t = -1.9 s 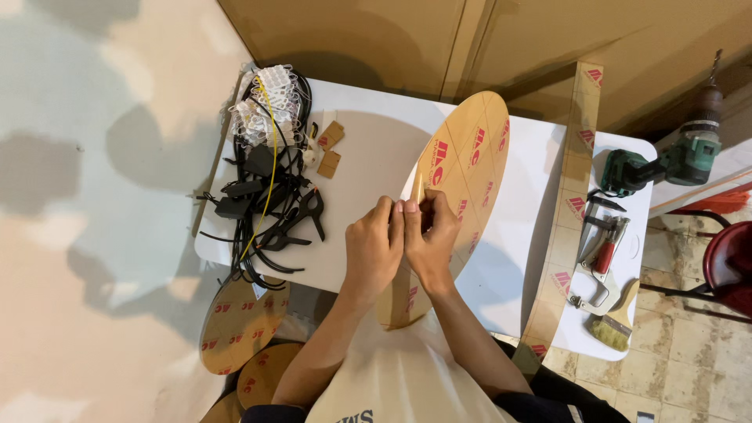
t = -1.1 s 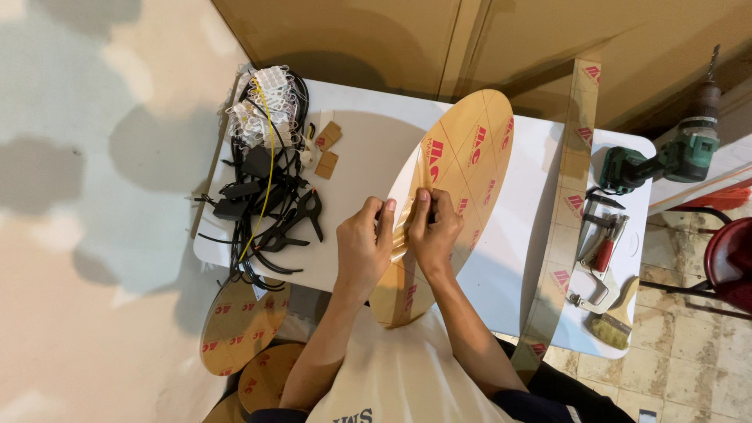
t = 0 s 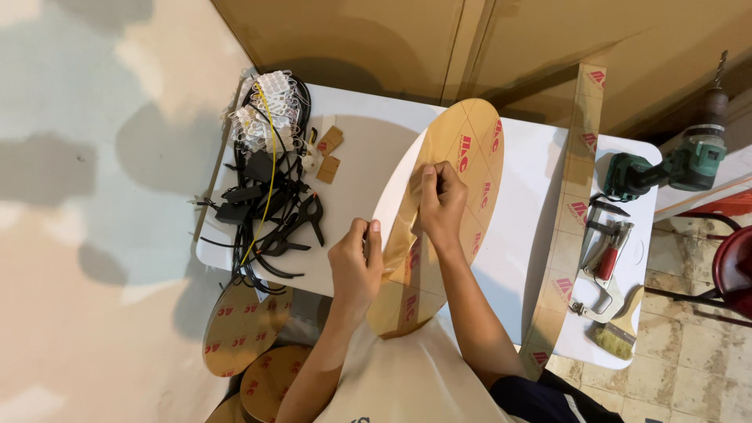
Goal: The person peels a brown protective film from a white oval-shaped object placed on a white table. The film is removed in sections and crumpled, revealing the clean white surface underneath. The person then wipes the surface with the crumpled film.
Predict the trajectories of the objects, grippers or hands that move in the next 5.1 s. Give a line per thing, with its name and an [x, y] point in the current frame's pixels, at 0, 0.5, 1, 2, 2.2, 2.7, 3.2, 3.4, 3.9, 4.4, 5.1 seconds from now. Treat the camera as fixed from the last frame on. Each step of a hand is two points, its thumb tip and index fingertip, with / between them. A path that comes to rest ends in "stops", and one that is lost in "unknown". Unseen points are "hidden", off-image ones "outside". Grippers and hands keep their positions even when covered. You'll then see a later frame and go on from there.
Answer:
white oval acrylic panel: [436, 217] [425, 212] [431, 206] [416, 212] [419, 214] [419, 212] [420, 204] [421, 206] [424, 206] [424, 213] [429, 211]
brown protective film with red logos: [443, 215] [435, 213] [441, 204] [425, 209] [428, 213] [428, 210] [426, 207] [428, 209] [431, 208] stops
left hand: [374, 225]/[376, 244] [373, 197]/[366, 208] [389, 188]/[395, 173] [394, 165]/[386, 169] [394, 175]/[390, 177] [378, 182]/[379, 195] [373, 191]/[379, 205] [382, 196]/[381, 210] [388, 215]/[387, 224] [386, 228]/[387, 233] [384, 233]/[383, 231]
right hand: [432, 169]/[424, 183] [413, 183]/[408, 201] [389, 167]/[403, 172] [403, 187]/[403, 203] [400, 144]/[407, 158] [416, 170]/[409, 185] [426, 135]/[424, 142] [403, 127]/[415, 128] [417, 133]/[413, 125] [421, 143]/[419, 145] [415, 145]/[425, 145]

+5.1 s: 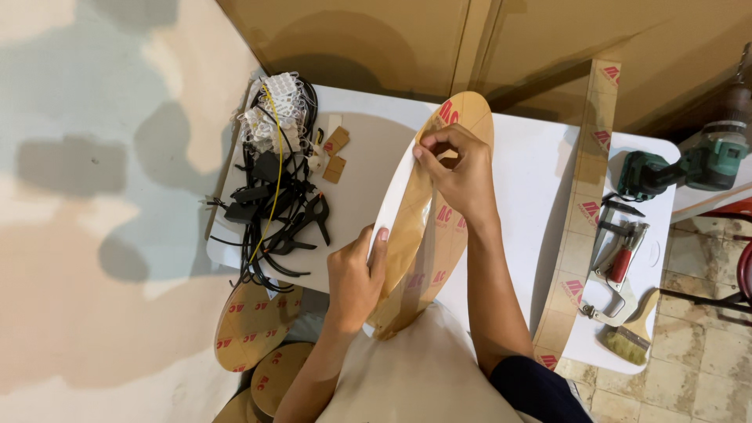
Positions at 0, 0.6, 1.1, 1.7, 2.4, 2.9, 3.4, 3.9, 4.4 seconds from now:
white oval acrylic panel: [429, 214] [438, 218] [447, 219] [450, 205] [434, 197] stops
brown protective film with red logos: [436, 215] [445, 218] [454, 215] [455, 198] [443, 191] [441, 194] stops
left hand: [383, 235]/[384, 234] [391, 240]/[393, 238] [403, 261]/[405, 252] [416, 238]/[406, 203] [363, 208]/[373, 197] [383, 220]/[387, 203] [389, 233]/[392, 215] stops
right hand: [415, 148]/[425, 148] [434, 149]/[435, 147] [445, 154]/[440, 164] [420, 176]/[414, 182] [433, 192]/[424, 196] [382, 190]/[382, 171] [393, 202]/[397, 200] [395, 203]/[405, 199] [396, 196]/[402, 190]

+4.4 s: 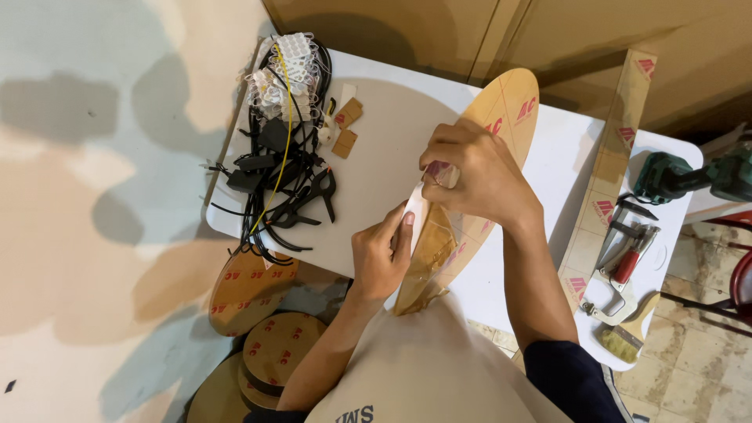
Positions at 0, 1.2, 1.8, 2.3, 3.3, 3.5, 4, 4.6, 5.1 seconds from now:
white oval acrylic panel: [462, 192] [468, 193] [469, 194] [472, 193] [477, 194] [466, 192] [451, 198] [468, 191] [466, 193]
brown protective film with red logos: [469, 188] [476, 184] [476, 185] [480, 184] [486, 185] [477, 184] [467, 190] [480, 188] [477, 188]
left hand: [407, 219]/[412, 200] [410, 219]/[416, 200] [409, 223]/[415, 205] [410, 224]/[416, 205] [417, 224]/[422, 207] [401, 216]/[407, 201] [374, 217]/[383, 204] [401, 219]/[409, 204] [398, 224]/[405, 208]
right hand: [423, 182]/[429, 176] [420, 188]/[430, 181] [432, 184]/[435, 182] [429, 189]/[434, 186] [462, 167]/[455, 170] [460, 158]/[451, 161] [464, 169]/[451, 175] [439, 142]/[441, 142] [445, 152]/[455, 146]

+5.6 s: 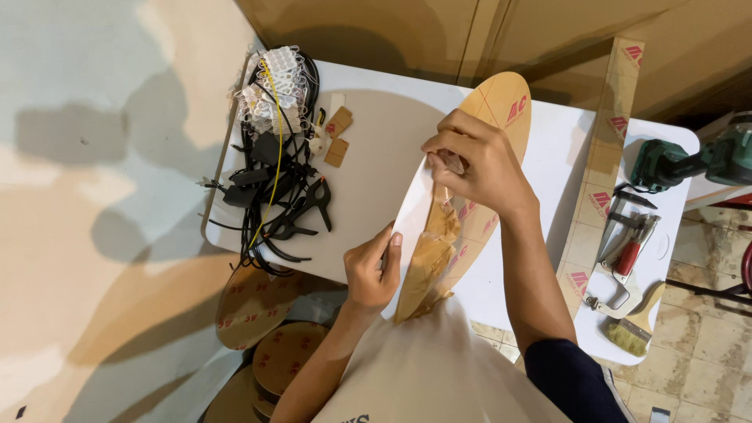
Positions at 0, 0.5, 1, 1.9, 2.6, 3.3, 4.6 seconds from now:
white oval acrylic panel: [457, 196] [458, 199] [450, 201] [466, 201] [470, 194] [452, 196] [422, 152]
brown protective film with red logos: [468, 193] [469, 195] [463, 195] [480, 188] [482, 178] [467, 178] [436, 133]
left hand: [394, 238]/[403, 220] [391, 246]/[399, 227] [412, 204]/[420, 173] [422, 218]/[430, 183] [418, 225]/[427, 192] [394, 235]/[396, 209] [383, 208]/[382, 226]
right hand: [427, 152]/[432, 155] [421, 165]/[431, 169] [419, 169]/[415, 171] [445, 186]/[447, 187] [439, 180]/[443, 172] [488, 152]/[483, 155] [437, 191]/[441, 189]

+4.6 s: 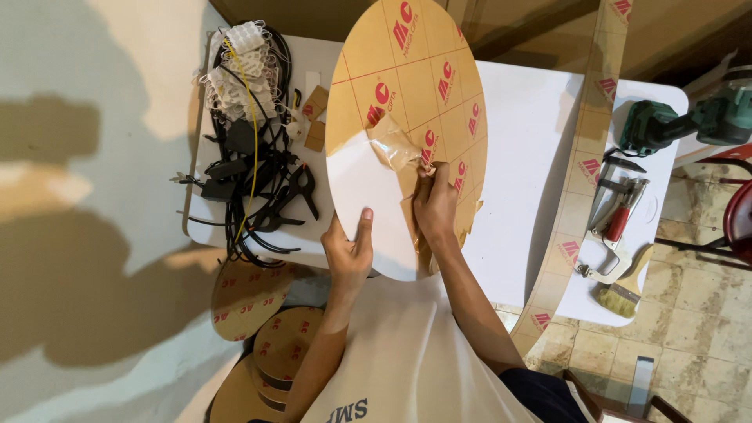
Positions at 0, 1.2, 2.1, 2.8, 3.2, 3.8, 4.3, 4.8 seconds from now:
white oval acrylic panel: [407, 135] [401, 168] [406, 171] [412, 166] [417, 175] [421, 175] [427, 171] [433, 173]
brown protective film with red logos: [421, 112] [412, 137] [415, 149] [430, 146] [437, 154] [442, 160] [446, 155] [453, 154]
left hand: [369, 203]/[369, 221] [369, 219]/[367, 243] [375, 236]/[372, 233] [377, 229]/[378, 229] [373, 226]/[375, 237] [384, 227]/[383, 241] [389, 235]/[387, 236] [395, 237]/[391, 233]
right hand: [425, 174]/[429, 171] [356, 163]/[350, 159] [364, 170]/[367, 156] [400, 114]/[403, 116] [430, 112]/[430, 118] [380, 123]/[381, 113] [383, 120]/[388, 118] [412, 107]/[416, 107]

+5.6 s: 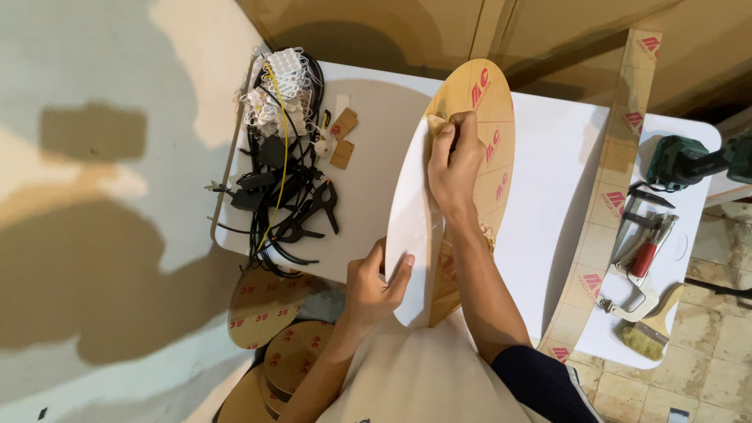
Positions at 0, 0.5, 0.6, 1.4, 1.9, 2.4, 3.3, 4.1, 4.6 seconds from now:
brown protective film with red logos: [474, 173] [464, 169] [466, 168] [467, 162] [469, 159] [472, 155] [465, 154] [464, 156] [451, 159]
left hand: [410, 259]/[405, 247] [400, 174]/[409, 151] [402, 186]/[412, 161] [407, 205]/[411, 171] [409, 208]/[415, 179] [407, 210]/[413, 178] [392, 207]/[398, 179] [384, 214]/[391, 189] [378, 219]/[382, 194]
right hand: [452, 128]/[449, 132] [417, 163]/[417, 162] [398, 179]/[398, 148] [409, 181]/[420, 191] [423, 170]/[431, 172] [430, 167]/[423, 173] [425, 154]/[424, 169] [451, 147]/[445, 163] [462, 124]/[441, 141]

